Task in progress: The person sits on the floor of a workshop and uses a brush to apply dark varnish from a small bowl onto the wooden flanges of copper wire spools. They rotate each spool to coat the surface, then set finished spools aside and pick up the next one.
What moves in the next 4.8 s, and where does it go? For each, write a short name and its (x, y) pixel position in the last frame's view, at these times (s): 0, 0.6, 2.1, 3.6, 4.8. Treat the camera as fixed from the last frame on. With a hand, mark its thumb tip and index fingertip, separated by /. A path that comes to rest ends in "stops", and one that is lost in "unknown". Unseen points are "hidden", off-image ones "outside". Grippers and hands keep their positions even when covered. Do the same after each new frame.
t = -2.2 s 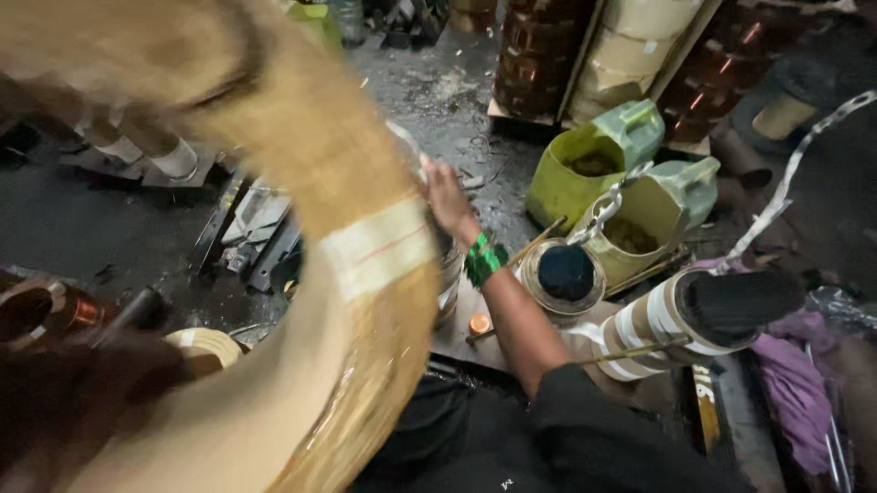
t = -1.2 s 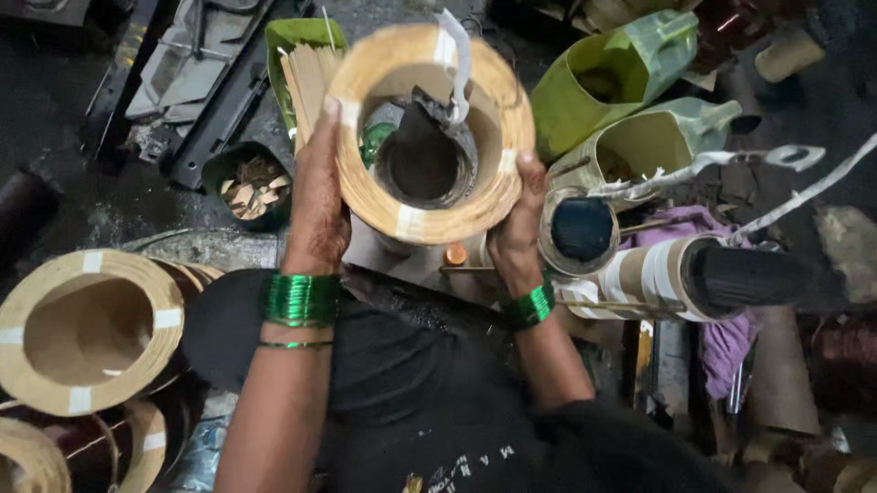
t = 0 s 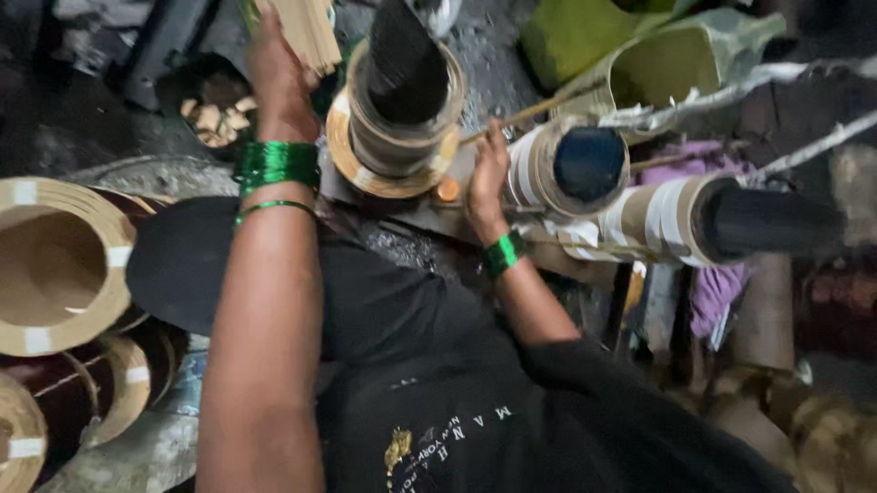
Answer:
copper wire spool with tan flanges: (30, 422) (30, 422) (2, 400) (56, 402) outside
red-handled paintbrush: hidden hidden (270, 281) (189, 310) (160, 343)
left hand: (263, 1)/(293, 7) (72, 252)/(85, 231) (143, 316)/(81, 337) (96, 411)/(40, 422) outside
right hand: (477, 141)/(483, 116) (432, 179)/(441, 168) (313, 281)/(314, 251) (194, 352)/(211, 330) (126, 348)/(109, 359)

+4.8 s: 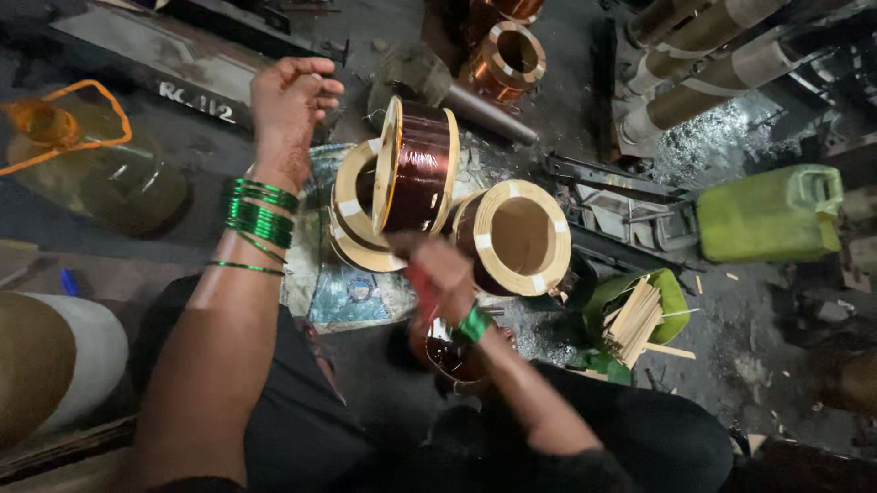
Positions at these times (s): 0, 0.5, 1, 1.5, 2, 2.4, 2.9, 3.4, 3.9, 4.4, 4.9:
red-handled paintbrush: (417, 274) (440, 274) (485, 67) (464, 168) (460, 262) (483, 63) (459, 194) (447, 280) (477, 75) (505, 89) (467, 274)
left hand: (319, 82)/(327, 71) (393, 93)/(423, 120) (368, 136)/(423, 150) (318, 105)/(364, 127) (410, 96)/(443, 119) (380, 130)/(428, 145) (334, 97)/(373, 122) (418, 91)/(452, 123) (358, 111)/(419, 146) (373, 105)/(405, 126) (417, 123)/(439, 131)
right hand: (418, 254)/(412, 246) (437, 235)/(433, 223) (448, 93)/(465, 84) (438, 174)/(439, 161) (453, 254)/(443, 241) (466, 83)/(479, 65) (451, 185)/(450, 178) (441, 266)/(436, 253) (451, 100)/(458, 88) (470, 119)/(474, 110) (455, 250)/(448, 234)

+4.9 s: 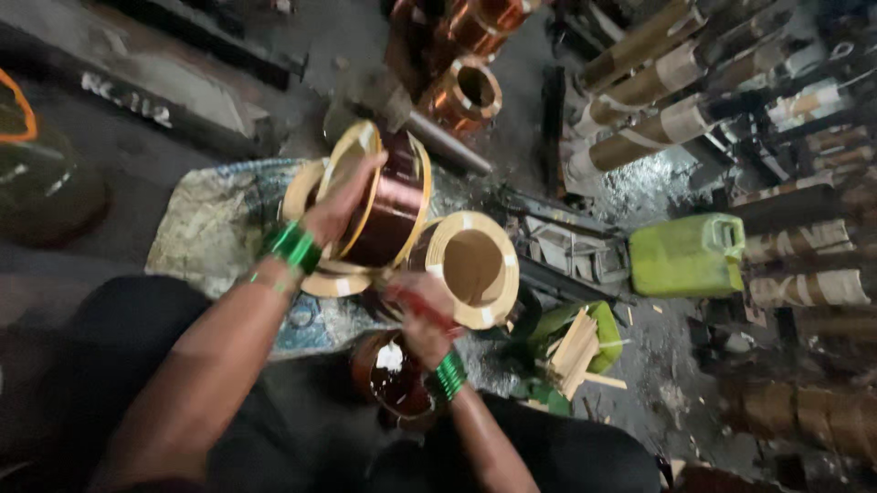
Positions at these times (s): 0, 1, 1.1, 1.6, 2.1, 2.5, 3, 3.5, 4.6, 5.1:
copper wire spool with tan flanges: (377, 196) (365, 201) (366, 201) (333, 190) (332, 186) (330, 185) (333, 190) (333, 186) (354, 206) (354, 206)
red-handled paintbrush: (418, 304) (436, 170) (400, 258) (392, 368) (429, 354) (406, 149) (421, 165) (459, 209) (354, 165) (413, 157)
left hand: (375, 149)/(396, 158) (353, 144)/(367, 141) (365, 150)/(375, 148) (272, 128)/(309, 133) (272, 123)/(309, 136) (277, 123)/(309, 135) (273, 127)/(308, 141) (273, 126)/(310, 141) (294, 147)/(265, 126) (293, 126)/(268, 118)
right hand: (407, 279)/(400, 262) (427, 179)/(426, 164) (407, 237)/(404, 223) (379, 381)/(385, 370) (408, 366)/(414, 355) (373, 154)/(380, 135) (395, 158)/(390, 146) (422, 212)/(426, 201) (349, 169)/(342, 153) (413, 163)/(405, 165)

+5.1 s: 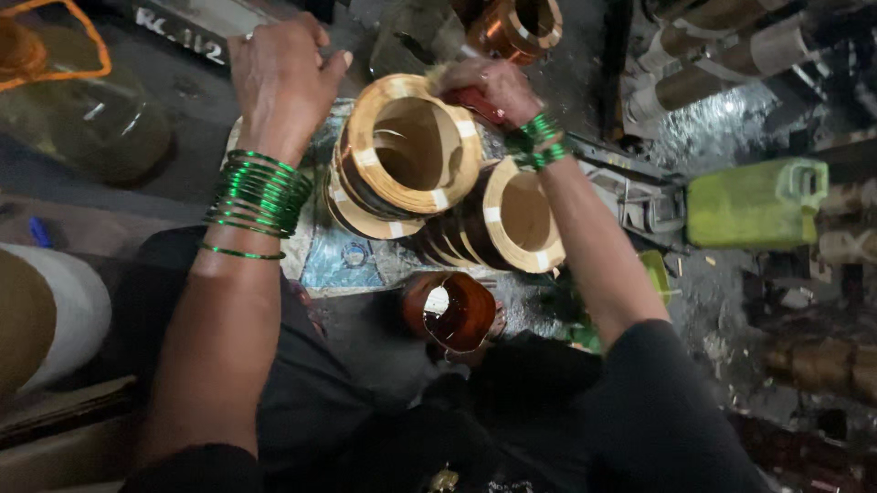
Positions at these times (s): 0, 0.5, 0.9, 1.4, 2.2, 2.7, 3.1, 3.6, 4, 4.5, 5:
copper wire spool with tan flanges: (408, 148) (408, 148) (389, 146) (425, 168) (800, 473) (631, 409) (675, 487) hidden hidden hidden hidden
copper wire spool with tan flanges: (523, 215) (523, 215) (523, 215) (523, 215) (523, 215) (523, 215) (523, 215) (523, 215) (513, 211) (446, 160) (413, 136)
red-handled paintbrush: (466, 93) (480, 185) (457, 307) (434, 311) hidden hidden hidden (413, 294) (440, 306) (460, 286) (484, 293)
left hand: (347, 57)/(322, 49) (360, 105)/(337, 90) (410, 215)/(401, 187) (422, 171)/(413, 141) (814, 391)/(801, 377) (640, 359)/(644, 353) (737, 387)/(763, 340) (428, 209)/(427, 163) (488, 275)/(492, 242) (450, 128)/(430, 137) (407, 89)/(417, 120)
right hand: (466, 99)/(457, 102) (454, 195)/(460, 180) (446, 293)/(450, 275) (446, 309)/(465, 282) outside (647, 477)/(673, 473) outside (414, 305)/(427, 301) (424, 303)/(433, 288) (441, 282)/(446, 282) (485, 276)/(480, 266)

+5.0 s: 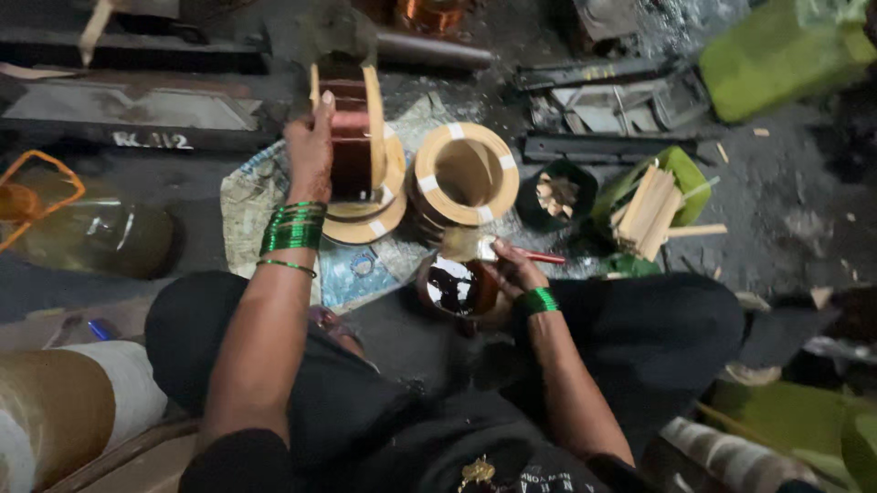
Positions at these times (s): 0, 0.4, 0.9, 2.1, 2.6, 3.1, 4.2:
copper wire spool with tan flanges: (347, 134) (357, 132) (357, 132) (370, 123) (361, 127) stops
red-handled paintbrush: (500, 252) (392, 153) (404, 23) (443, 241) (389, 180) outside (421, 213)
left hand: (328, 96)/(355, 119) (273, 85)/(292, 84) (294, 76)/(309, 75) (347, 76)/(384, 95) (260, 107)/(322, 104) (309, 86)/(349, 91) (249, 105)/(296, 103)
right hand: (494, 236)/(488, 228) (379, 146)/(366, 125) (388, 67)/(394, 45) (433, 216)/(430, 214) (382, 151)/(381, 142) (382, 10)/outside (418, 210)/(405, 200)

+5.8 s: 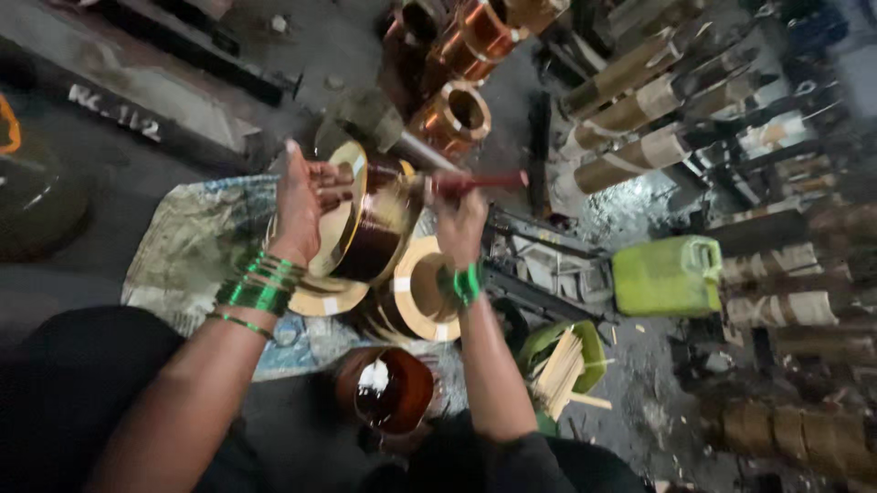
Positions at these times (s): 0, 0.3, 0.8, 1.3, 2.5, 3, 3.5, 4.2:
copper wire spool with tan flanges: (366, 216) (364, 219) (315, 197) (309, 201) (311, 203) (319, 207) (345, 199) (344, 227)
red-handled paintbrush: (455, 185) (402, 292) (372, 383) (415, 273) (392, 247) (378, 320) (380, 385) (372, 205)
left hand: (289, 146)/(332, 172) (341, 165)/(356, 180) (268, 138)/(291, 153) (244, 147)/(267, 157) (251, 146)/(272, 163) (265, 150)/(291, 166) (373, 277)/(370, 244) (133, 52)/(146, 52)
right hand: (436, 195)/(441, 187) (395, 256)/(398, 251) (359, 391)/(363, 364) (414, 276)/(412, 256) (369, 253)/(367, 231) (374, 322)/(360, 317) (370, 388)/(366, 374) (351, 220)/(346, 199)

